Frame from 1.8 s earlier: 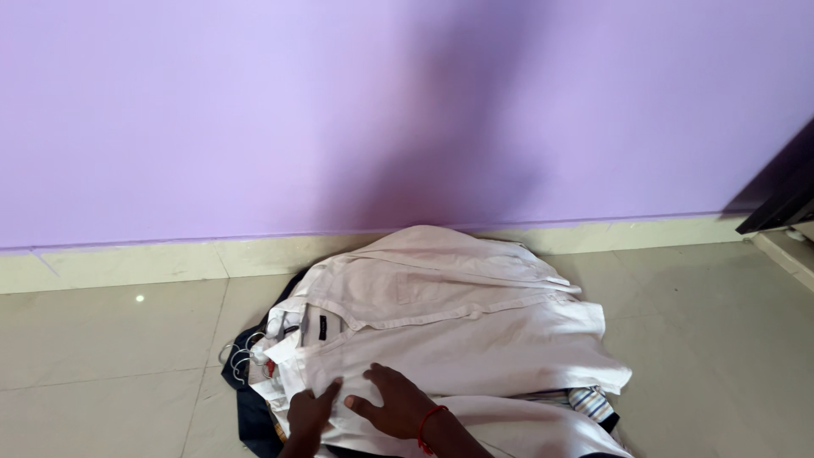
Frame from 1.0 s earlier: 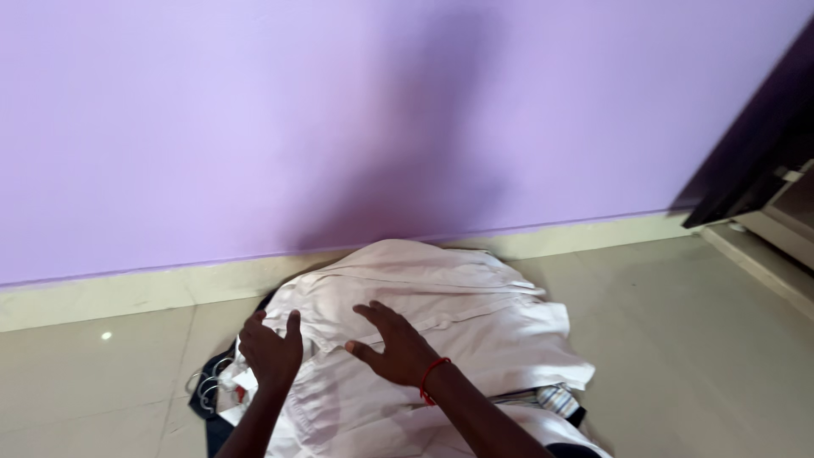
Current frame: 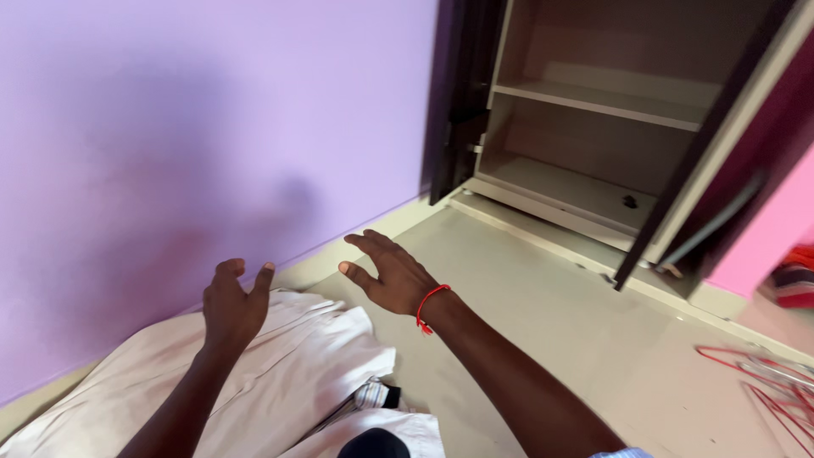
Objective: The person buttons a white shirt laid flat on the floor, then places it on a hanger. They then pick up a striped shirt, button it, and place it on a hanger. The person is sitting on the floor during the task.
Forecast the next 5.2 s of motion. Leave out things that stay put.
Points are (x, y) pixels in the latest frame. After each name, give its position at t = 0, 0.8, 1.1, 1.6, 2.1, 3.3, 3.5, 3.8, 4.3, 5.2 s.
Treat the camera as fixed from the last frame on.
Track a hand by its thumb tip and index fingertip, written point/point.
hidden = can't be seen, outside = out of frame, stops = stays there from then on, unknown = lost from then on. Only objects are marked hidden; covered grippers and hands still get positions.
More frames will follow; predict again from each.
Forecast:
left hand: (269, 269)/(236, 264) (504, 242)/(469, 221) (576, 264)/(540, 236) (714, 306)/(677, 271) outside outside outside outside outside (749, 265)/(757, 262)
right hand: (343, 269)/(352, 239) (551, 235)/(552, 217) (640, 253)/(636, 237) (811, 291)/(793, 277) outside outside outside outside outside outside

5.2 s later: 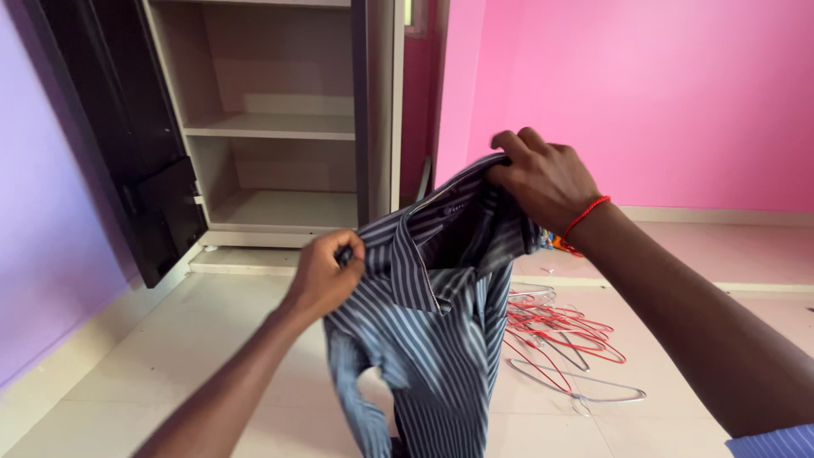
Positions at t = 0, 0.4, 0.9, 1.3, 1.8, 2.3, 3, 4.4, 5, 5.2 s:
dark blue striped shirt: (430, 331) (364, 329) (301, 339) (301, 331) (310, 335) (319, 358) (312, 384) (334, 406) stops
left hand: (356, 264)/(360, 259) (276, 177)/(289, 186) (213, 149)/(240, 149) (186, 171)/(213, 170) (187, 156)/(158, 170) (186, 224)/(157, 205) (169, 244)/(131, 233) (241, 329)/(240, 327) (307, 339)/(283, 324) (327, 399)/(311, 386)
right hand: (507, 176)/(498, 178) (490, 188)/(473, 189) (420, 281)/(380, 203) (406, 228)/(410, 168) (412, 199)/(437, 207) (446, 236)/(448, 210) (445, 262)/(442, 249) (397, 322)/(404, 323) (372, 328)/(379, 299) (367, 373)/(373, 354)

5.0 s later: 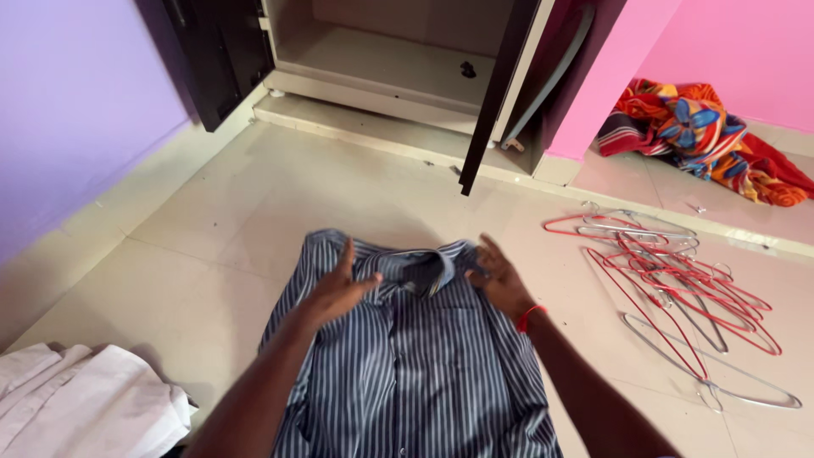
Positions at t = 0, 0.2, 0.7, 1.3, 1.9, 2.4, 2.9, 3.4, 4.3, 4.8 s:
dark blue striped shirt: (401, 363) (401, 363) (403, 390) (400, 398) (408, 404) (404, 421) (404, 424) (407, 433) (405, 405) (406, 387)
left hand: (376, 277)/(343, 244) (394, 358)/(371, 329) outside outside outside outside outside outside (395, 420)/(389, 408) (399, 408)/(395, 407)
right hand: (467, 275)/(481, 234) (446, 328)/(454, 302) outside outside outside outside outside outside (423, 432)/(419, 430) (417, 401)/(409, 394)

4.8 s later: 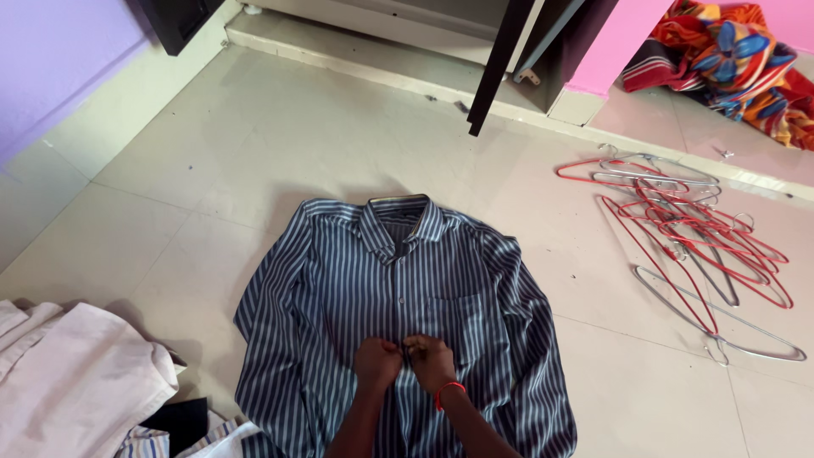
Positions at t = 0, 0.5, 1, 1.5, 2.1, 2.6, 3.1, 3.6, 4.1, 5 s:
dark blue striped shirt: (403, 336) (400, 337) (403, 336) (406, 333) (401, 317) (401, 319) (401, 317) (409, 320) (402, 319) (395, 322)
left hand: (395, 353)/(391, 352) (395, 354)/(396, 350) (396, 353)/(401, 350) (404, 356)/(398, 348) (394, 308)/(394, 311) (398, 310)/(398, 311) (398, 307)/(400, 312) (404, 314)/(405, 314) (394, 279)/(393, 287) (394, 277)/(394, 277)
right hand: (414, 348)/(405, 340) (410, 350)/(405, 351) (412, 352)/(406, 348) (413, 304)/(407, 298) (408, 303)/(406, 306) (408, 302)/(408, 306) (414, 302)/(411, 303) (407, 275)/(410, 269) (408, 277)/(405, 274) (399, 291)/(400, 287)

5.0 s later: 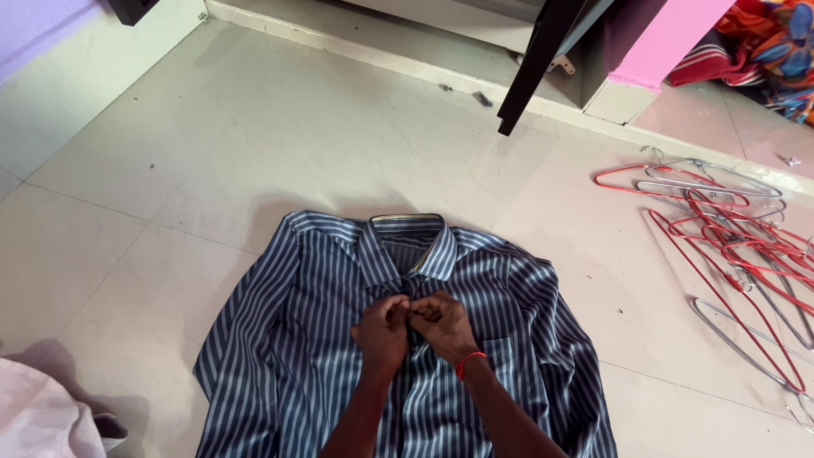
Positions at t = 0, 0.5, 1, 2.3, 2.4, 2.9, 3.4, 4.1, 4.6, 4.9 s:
dark blue striped shirt: (404, 354) (411, 351) (403, 345) (407, 343) (405, 339) (411, 320) (409, 318) (408, 309) (406, 304) (401, 295)
left hand: (405, 300)/(405, 299) (433, 329)/(402, 294) (392, 300)/(391, 278) (371, 315)/(348, 292) (353, 305)/(330, 282) (385, 290)/(378, 263) (391, 319)/(346, 242) (383, 290)/(366, 227) (390, 300)/(367, 219) (387, 286)/(358, 211)
right hand: (410, 317)/(412, 311) (450, 290)/(448, 292) (446, 310)/(451, 280) (495, 309)/(540, 264) (496, 308)/(546, 263) (476, 303)/(465, 282) (461, 305)/(459, 246) (471, 279)/(455, 232) (446, 270)/(472, 241) (458, 277)/(449, 257)

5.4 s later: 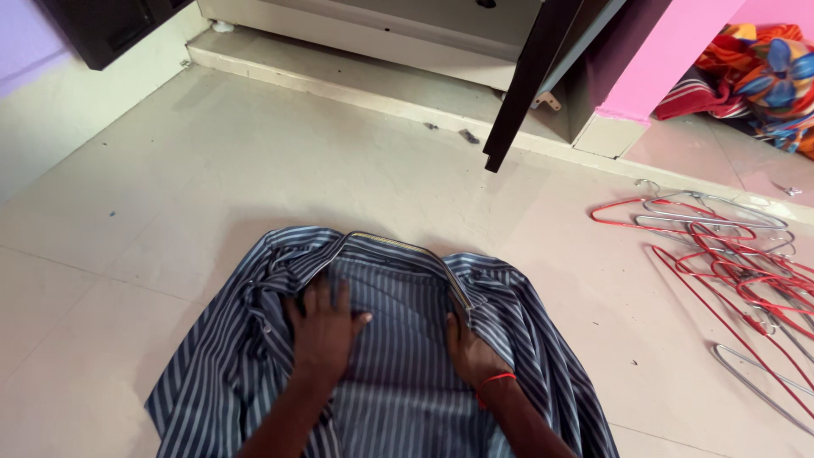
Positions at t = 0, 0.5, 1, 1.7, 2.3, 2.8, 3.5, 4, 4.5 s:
dark blue striped shirt: (385, 356) (390, 379) (397, 412) (401, 452) outside stops
left hand: (367, 320)/(341, 287) outside/(384, 391) outside outside outside outside outside outside/(535, 423) outside/(675, 411)
right hand: (455, 328)/(461, 303) (413, 363)/(448, 339) outside outside outside outside outside outside/(599, 439) outside/(770, 434)

